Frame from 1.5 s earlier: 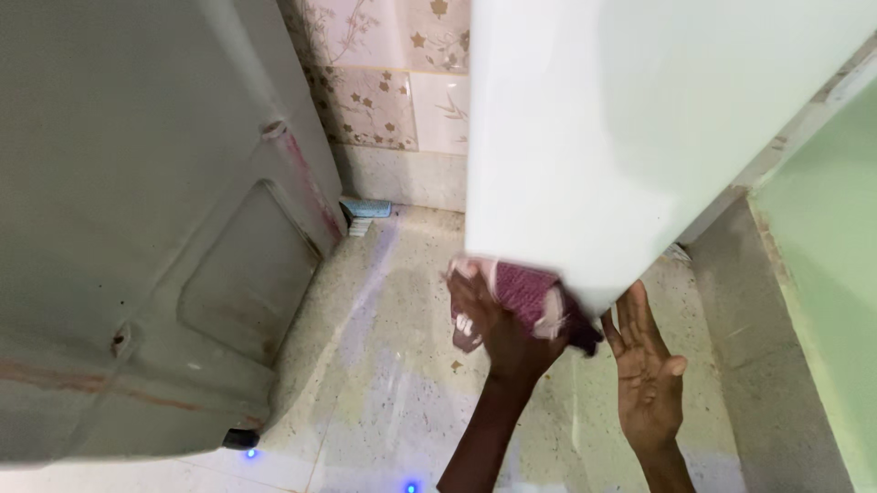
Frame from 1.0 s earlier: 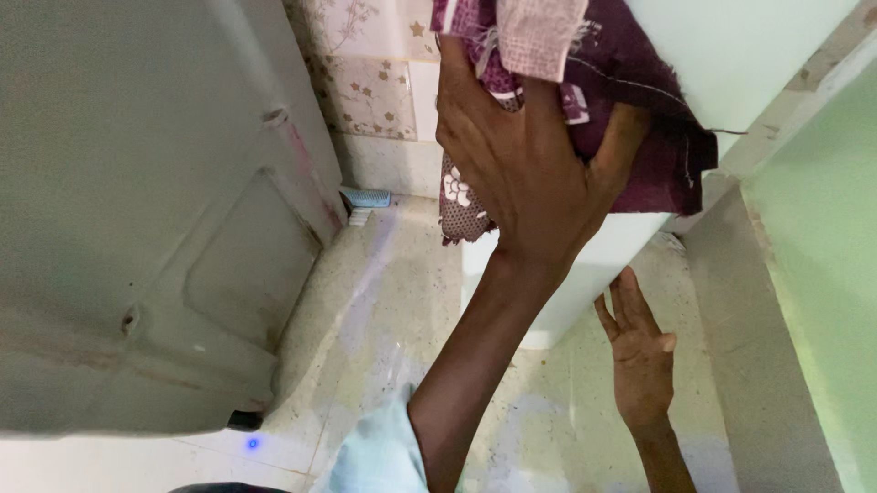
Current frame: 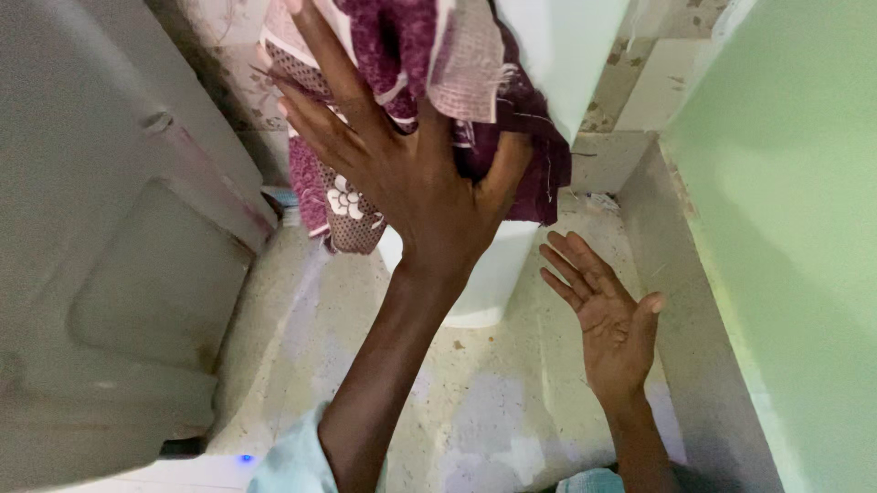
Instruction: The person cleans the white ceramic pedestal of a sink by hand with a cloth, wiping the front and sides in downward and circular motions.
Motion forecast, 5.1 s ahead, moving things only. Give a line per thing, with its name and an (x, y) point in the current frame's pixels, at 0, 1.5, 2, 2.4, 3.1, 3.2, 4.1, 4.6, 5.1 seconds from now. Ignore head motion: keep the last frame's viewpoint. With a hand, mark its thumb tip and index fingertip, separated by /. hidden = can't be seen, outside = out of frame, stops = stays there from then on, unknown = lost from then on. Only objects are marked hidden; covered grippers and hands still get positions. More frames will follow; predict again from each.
maroon and pink patterned cloth: (418, 103) (486, 289) (425, 203) (459, 181) outside outside outside (551, 31) (430, 187)
left hand: (504, 132)/(448, 93) (537, 299)/(502, 278) (501, 191)/(381, 210) (560, 189)/(453, 151) outside outside outside (653, 119)/(648, 54) (457, 236)/(420, 198)
right hand: (667, 298)/(571, 237) (639, 279)/(579, 265) (617, 278)/(560, 266) (598, 280)/(546, 273) (584, 282)/(549, 281) (583, 280)/(548, 281) (571, 281)/(549, 280) (680, 235)/(648, 204) outside

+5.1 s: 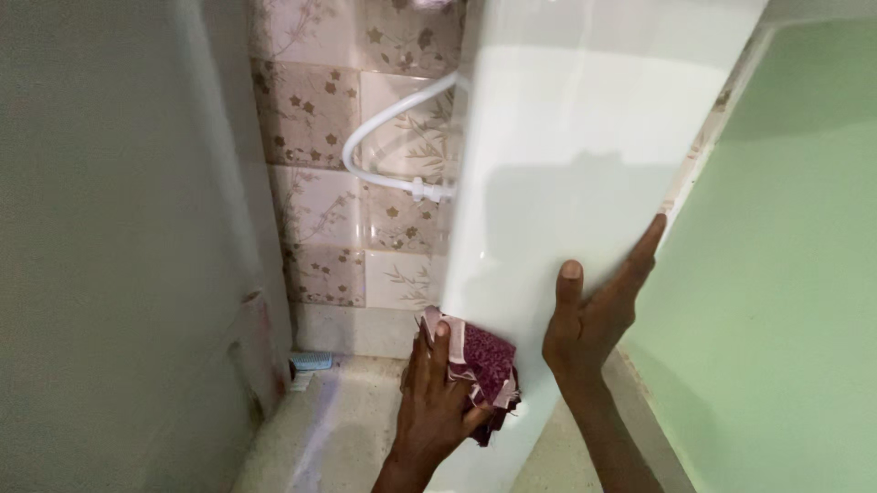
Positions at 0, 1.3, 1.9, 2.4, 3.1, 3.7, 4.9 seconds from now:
maroon and pink patterned cloth: (473, 367) (459, 274) (427, 401) (473, 224) (422, 418) (450, 358) (559, 269)
left hand: (491, 403)/(467, 374) (493, 283)/(454, 246) (453, 418)/(427, 411) (504, 242)/(477, 228) (439, 424)/(436, 419) (501, 368)/(461, 352) (620, 310)/(600, 290)
right hand: (574, 261)/(666, 220) (565, 334)/(631, 260) (543, 317)/(621, 280) (546, 315)/(628, 287) (545, 328)/(620, 303) (564, 350)/(629, 295) (560, 489)/(536, 438)

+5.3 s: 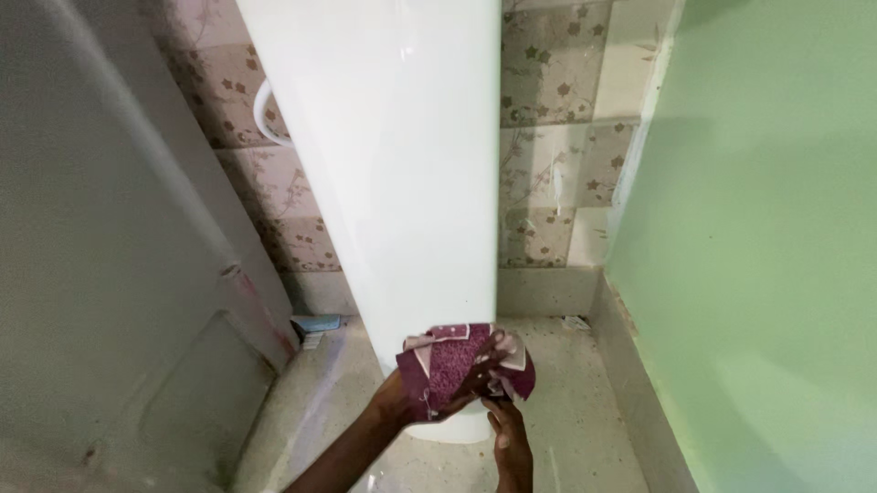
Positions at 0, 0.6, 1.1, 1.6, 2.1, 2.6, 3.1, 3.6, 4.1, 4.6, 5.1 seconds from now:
maroon and pink patterned cloth: (463, 367) (458, 181) (475, 349) (453, 231) (458, 363) (461, 199) (473, 356) (476, 141) (484, 303) (457, 176) (447, 81)
left hand: (493, 372)/(506, 342) (532, 231)/(518, 185) (516, 376)/(527, 332) (521, 284)/(504, 243) (489, 428)/(505, 386) (368, 239)/(307, 187) (372, 246)/(341, 197) (363, 239)/(336, 190) (351, 238)/(336, 192) (318, 241)/(332, 194) (316, 239)/(330, 192)
right hand: (508, 421)/(487, 386) (539, 407)/(521, 388) (547, 412)/(534, 389) (551, 412)/(533, 392) (485, 434)/(519, 383) (455, 196)/(518, 148) (463, 344)/(504, 312) (403, 160)/(457, 100) (431, 335)/(466, 291) (357, 233)/(383, 161) (341, 198)/(351, 74)

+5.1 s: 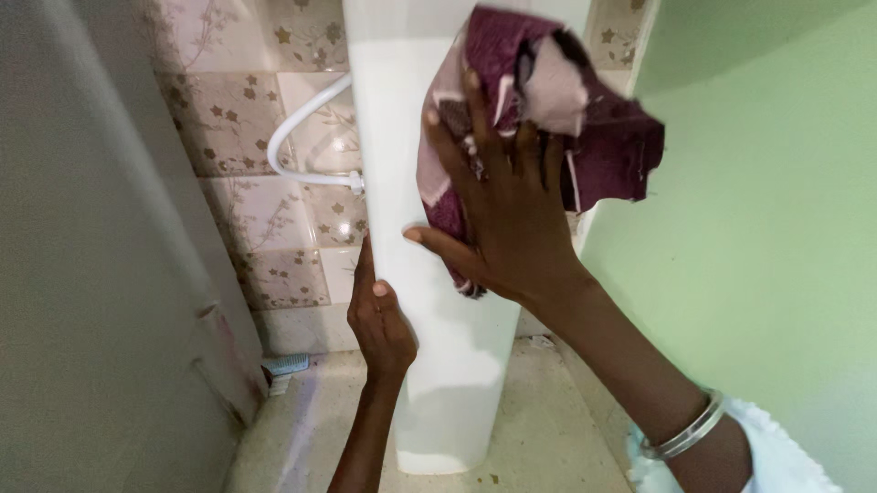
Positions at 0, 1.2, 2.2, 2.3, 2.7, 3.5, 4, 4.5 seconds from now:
maroon and pink patterned cloth: (528, 130) (496, 116) (533, 289) (543, 209) (487, 359) (498, 155) (489, 377) (522, 177)
left hand: (376, 278)/(371, 231) (375, 282)/(371, 241) (397, 292)/(381, 241) (398, 294)/(381, 243) (390, 310)/(374, 265) (384, 392)/(378, 338) (394, 474)/(395, 414) (406, 357)/(375, 277)
right hand: (408, 236)/(438, 122) (386, 223)/(397, 129) (575, 269)/(566, 209) (568, 225)/(566, 145) (425, 401)/(440, 358) (392, 226)/(408, 159) (464, 438)/(462, 399) (403, 218)/(480, 135)

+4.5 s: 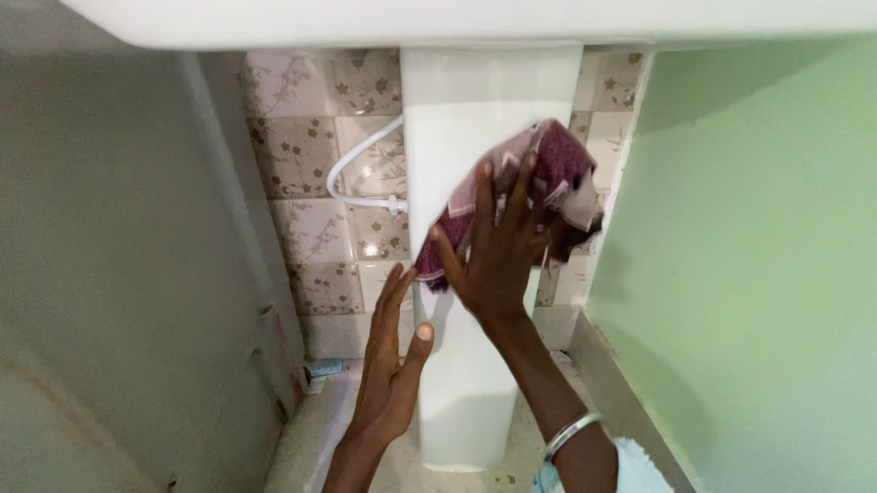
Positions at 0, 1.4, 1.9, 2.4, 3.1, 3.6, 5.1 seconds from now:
maroon and pink patterned cloth: (521, 199) (487, 423) (551, 173) (476, 370) (449, 385) (471, 116) (401, 358)
left hand: (433, 319)/(409, 269) (458, 334)/(423, 255) (413, 352)/(404, 292) (406, 384)/(409, 335) (390, 392)/(409, 397) (407, 393)/(401, 365) (393, 376)/(390, 364)
right hand: (431, 227)/(489, 168) (477, 416)/(510, 386) (455, 224)/(500, 162) (459, 430)/(482, 407) (435, 433)/(442, 395) (395, 209)/(410, 136) (411, 418)/(428, 409)

